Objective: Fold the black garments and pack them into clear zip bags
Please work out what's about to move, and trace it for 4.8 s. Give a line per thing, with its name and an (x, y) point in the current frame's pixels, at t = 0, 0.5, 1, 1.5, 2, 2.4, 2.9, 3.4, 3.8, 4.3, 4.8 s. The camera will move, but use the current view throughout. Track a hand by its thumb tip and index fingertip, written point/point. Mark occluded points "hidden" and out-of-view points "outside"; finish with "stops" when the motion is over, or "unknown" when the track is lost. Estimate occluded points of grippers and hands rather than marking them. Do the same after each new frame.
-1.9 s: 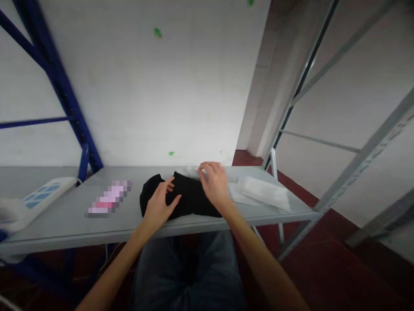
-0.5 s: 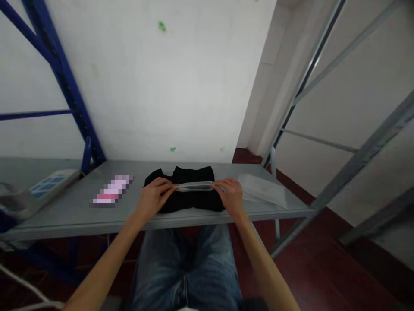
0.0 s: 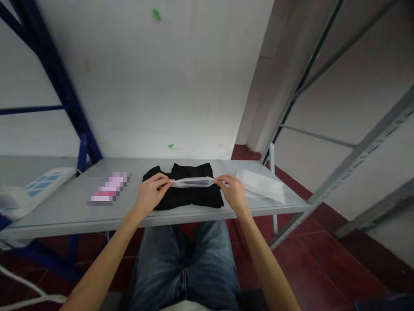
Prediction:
clear zip bag with white label: (194, 182) (195, 182) (193, 186) (193, 188) (191, 184) (162, 167) (156, 161) (190, 180) (189, 177) (190, 181) (193, 180)
small black garment: (193, 178) (193, 178) (193, 178) (193, 178) (209, 167) (212, 166) (192, 181) (195, 181) stops
left hand: (173, 182)/(175, 182) (177, 186)/(178, 182) (182, 193)/(187, 182) (183, 195)/(191, 186) (174, 182)/(168, 190) (149, 172)/(148, 177) (147, 170)/(145, 171) (174, 181)/(175, 176) (167, 178)/(160, 170) (176, 186)/(173, 182) (190, 195)/(192, 196)
right hand: (216, 179)/(215, 181) (216, 180)/(214, 180) (205, 188)/(201, 186) (201, 194)/(196, 188) (219, 173)/(216, 171) (221, 167)/(219, 169) (210, 178)/(203, 173) (214, 180)/(211, 178) (214, 181)/(208, 178) (205, 188)/(198, 186) (197, 194)/(189, 193)

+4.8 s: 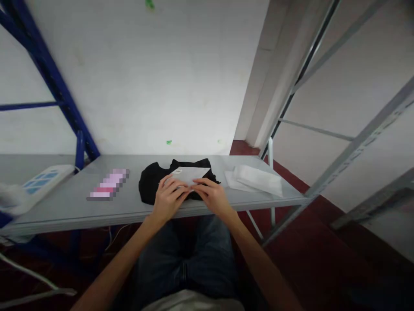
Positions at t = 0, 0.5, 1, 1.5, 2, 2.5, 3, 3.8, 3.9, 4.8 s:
clear zip bag with white label: (190, 175) (198, 172) (204, 171) (263, 168) (260, 176) stops
small black garment: (192, 177) (192, 177) (192, 177) (192, 177) (192, 177) (192, 177) (196, 176) (186, 177) (186, 177) (180, 176)
left hand: (188, 190)/(190, 192) (175, 180)/(175, 181) (186, 189)/(189, 187) (176, 187)/(178, 186) (177, 189)/(178, 187) (179, 189)/(180, 188) (200, 184)/(200, 178) (172, 179)/(163, 171) (176, 185)/(172, 177) unknown
right hand: (195, 189)/(187, 188) (223, 171)/(220, 172) (203, 185)/(201, 170) (261, 172)/(270, 166) (255, 180)/(258, 179) (219, 179)/(220, 172) (205, 185)/(205, 178) (205, 179)/(207, 173) (202, 178)/(206, 171) (211, 175)/(213, 170)

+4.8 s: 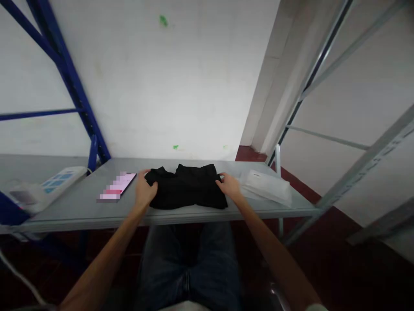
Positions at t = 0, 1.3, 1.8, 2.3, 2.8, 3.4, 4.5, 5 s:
right hand: (217, 181)/(219, 175) (230, 204)/(222, 202) (233, 202)/(223, 200) (223, 191)/(219, 184) (214, 190)/(209, 185) (197, 200)/(198, 191) (215, 163)/(219, 157) (197, 178)/(202, 171)

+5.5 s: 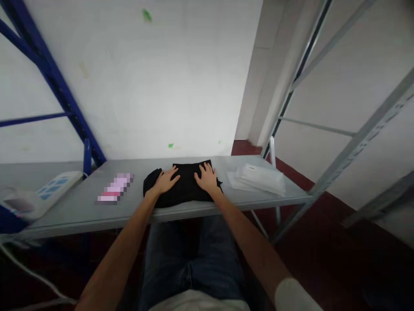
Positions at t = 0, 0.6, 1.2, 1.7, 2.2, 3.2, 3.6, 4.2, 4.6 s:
left hand: (179, 177)/(178, 170) (174, 172)/(178, 170) (172, 185)/(176, 176) (176, 186)/(171, 175) (175, 187)/(169, 175) (174, 179)/(175, 172) (178, 167)/(177, 163) (175, 167)/(178, 165) (172, 187)/(178, 184)
right hand: (196, 173)/(199, 166) (182, 181)/(181, 175) (174, 187)/(175, 178) (195, 189)/(199, 178) (193, 191)/(199, 179) (195, 189)/(197, 178) (207, 169)/(205, 160) (213, 166)/(210, 161) (217, 185)/(210, 183)

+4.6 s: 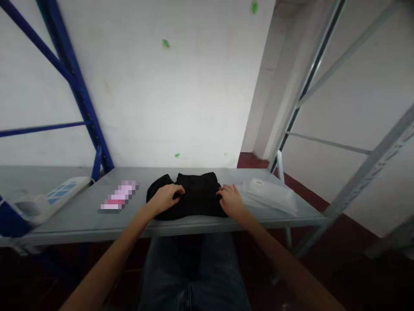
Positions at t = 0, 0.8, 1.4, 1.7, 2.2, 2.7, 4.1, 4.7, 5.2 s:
left hand: (177, 198)/(184, 195) (163, 176)/(163, 174) (150, 197)/(160, 197) (148, 212)/(155, 207) (156, 202)/(154, 202) (163, 191)/(159, 193) (158, 192)/(154, 191) (154, 188)/(148, 193) (156, 188)/(148, 192)
right hand: (223, 198)/(216, 195) (180, 202)/(177, 194) (213, 213)/(207, 201) (227, 219)/(220, 208) (224, 197)/(220, 200) (220, 184)/(218, 185) (217, 179)/(216, 177) (170, 186)/(172, 186) (173, 187)/(174, 184)

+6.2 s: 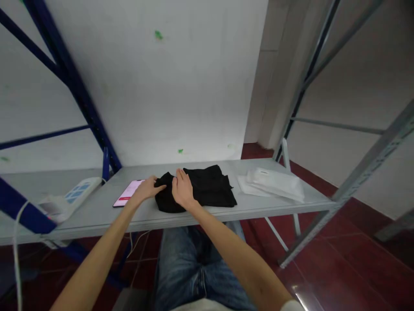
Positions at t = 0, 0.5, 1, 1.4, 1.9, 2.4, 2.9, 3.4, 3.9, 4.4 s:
small black garment: (193, 183) (194, 183) (203, 178) (209, 182) (202, 183) (201, 179) (206, 183) stops
left hand: (167, 186)/(159, 184) (168, 182)/(164, 181) (193, 169)/(191, 165) (213, 177)/(212, 182) (194, 189)/(185, 193) (190, 178)/(184, 175) (209, 194)/(210, 187) (204, 194)/(206, 192) (199, 197)/(199, 193) (192, 195)/(191, 194)
right hand: (175, 179)/(176, 171) (167, 196)/(182, 179) (219, 172)/(223, 166) (222, 171)/(223, 166) (209, 181)/(206, 177) (213, 172)/(208, 172) (217, 180)/(219, 179) (205, 187)/(206, 178) (255, 178)/(254, 172) (257, 185)/(256, 184)

